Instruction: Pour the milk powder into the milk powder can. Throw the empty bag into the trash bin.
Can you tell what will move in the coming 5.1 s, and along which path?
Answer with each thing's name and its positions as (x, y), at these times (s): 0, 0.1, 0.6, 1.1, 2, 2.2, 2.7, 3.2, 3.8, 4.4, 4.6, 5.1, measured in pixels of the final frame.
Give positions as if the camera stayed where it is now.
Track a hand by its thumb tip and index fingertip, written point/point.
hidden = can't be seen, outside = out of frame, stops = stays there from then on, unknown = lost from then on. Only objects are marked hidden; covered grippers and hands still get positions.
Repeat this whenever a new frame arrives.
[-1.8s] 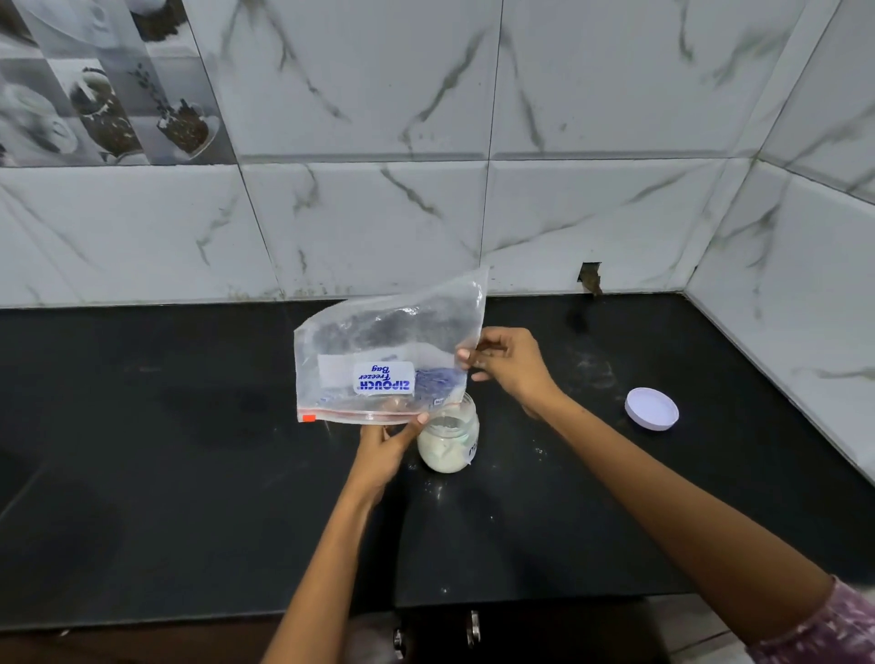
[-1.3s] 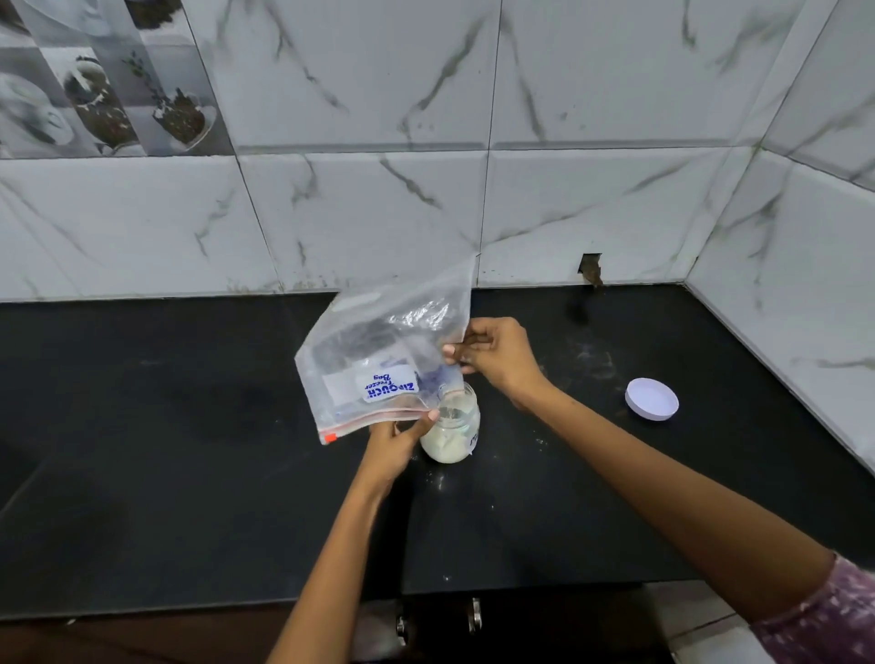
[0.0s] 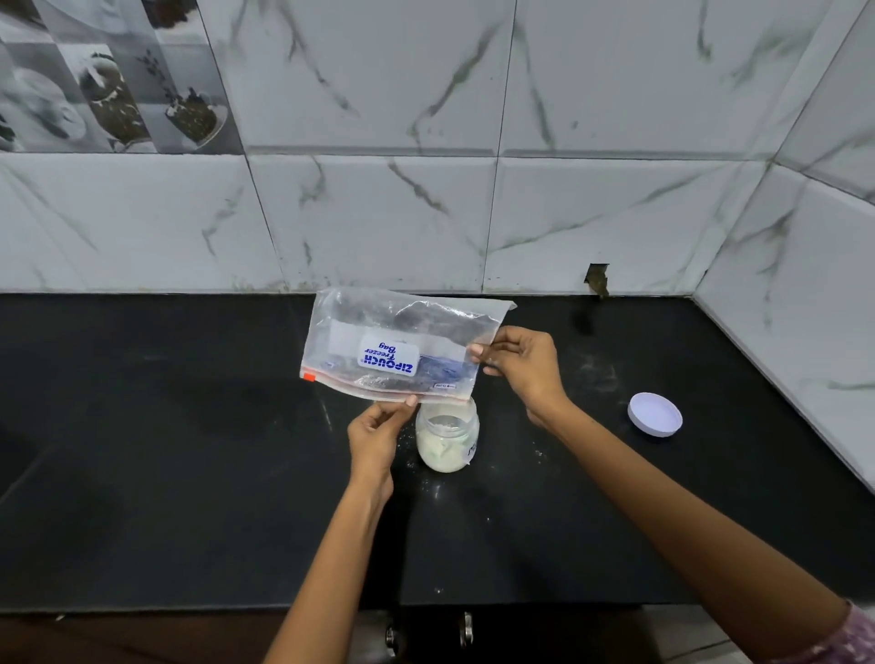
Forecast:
clear zip pouch freezer bag: (401, 346) (400, 348) (418, 338) (426, 331) (410, 369) (393, 442) outside outside outside outside outside outside
left hand: (415, 404)/(414, 406) (416, 404)/(414, 408) (401, 394)/(365, 399) (408, 304)/(396, 287) (377, 347)/(379, 346) (351, 407)/(350, 403) outside outside outside outside outside (354, 598)/(364, 588)
right hand: (471, 348)/(475, 343) (462, 366)/(466, 357) (475, 340)/(481, 335) (475, 287)/(481, 279) (452, 366)/(458, 351) (447, 407)/(458, 402) outside outside outside outside outside (484, 548)/(476, 546)

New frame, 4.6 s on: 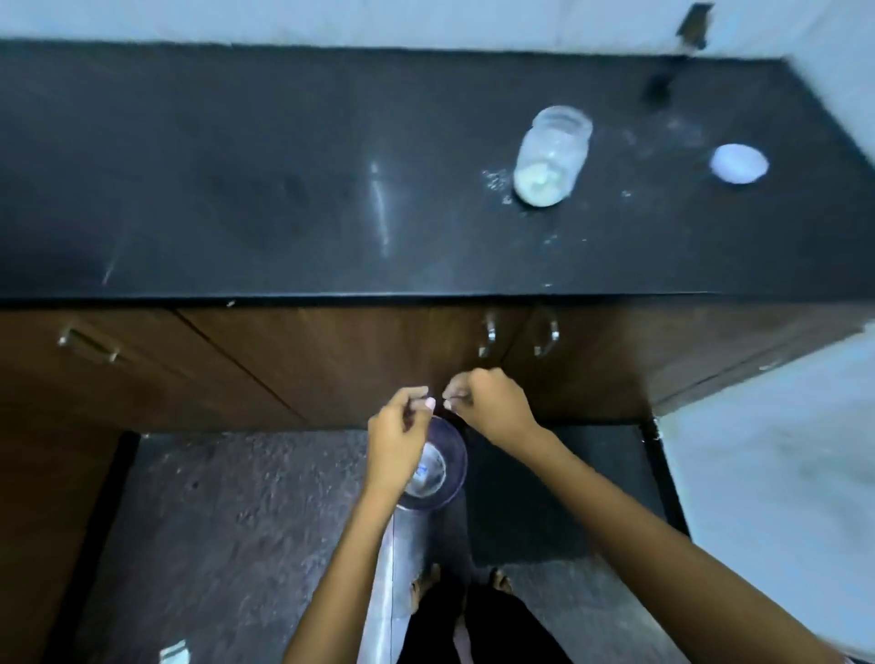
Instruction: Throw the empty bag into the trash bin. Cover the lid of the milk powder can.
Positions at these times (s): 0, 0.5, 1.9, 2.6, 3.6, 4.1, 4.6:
clear milk powder jar: (551, 157) (551, 157) (606, 128) (608, 126) (601, 138) stops
round pale lavender lid: (738, 163) (738, 163) (734, 158) (666, 38) (611, 103) (605, 113) (617, 103)
left hand: (429, 404)/(431, 394) (517, 241)/(520, 239) (645, 126)/(599, 103) (647, 122)/(599, 103) (642, 131)/(594, 108) stops
right hand: (452, 402)/(445, 403) (625, 205)/(621, 201) (714, 171)/(729, 167) (688, 38)/(680, 44) (608, 111)/(601, 77) (608, 124)/(595, 98) (608, 79)/(651, 82)

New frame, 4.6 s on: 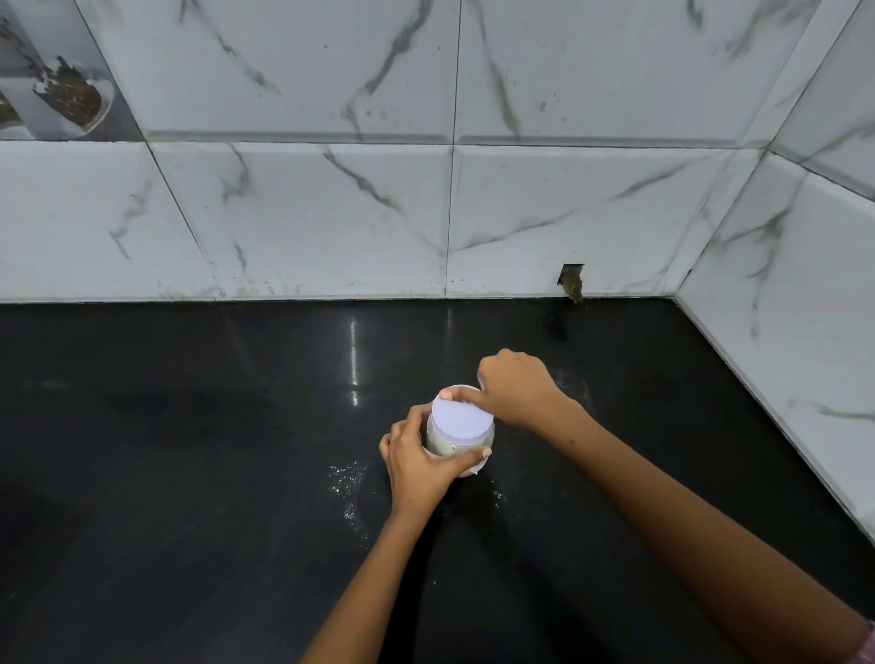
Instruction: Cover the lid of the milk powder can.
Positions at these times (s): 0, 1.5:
clear milk powder jar: (461, 440) (465, 400)
round pale lavender lid: (462, 415) (471, 371)
left hand: (491, 452)/(443, 412) (482, 409)/(455, 376)
right hand: (445, 394)/(495, 397) (459, 393)/(467, 359)

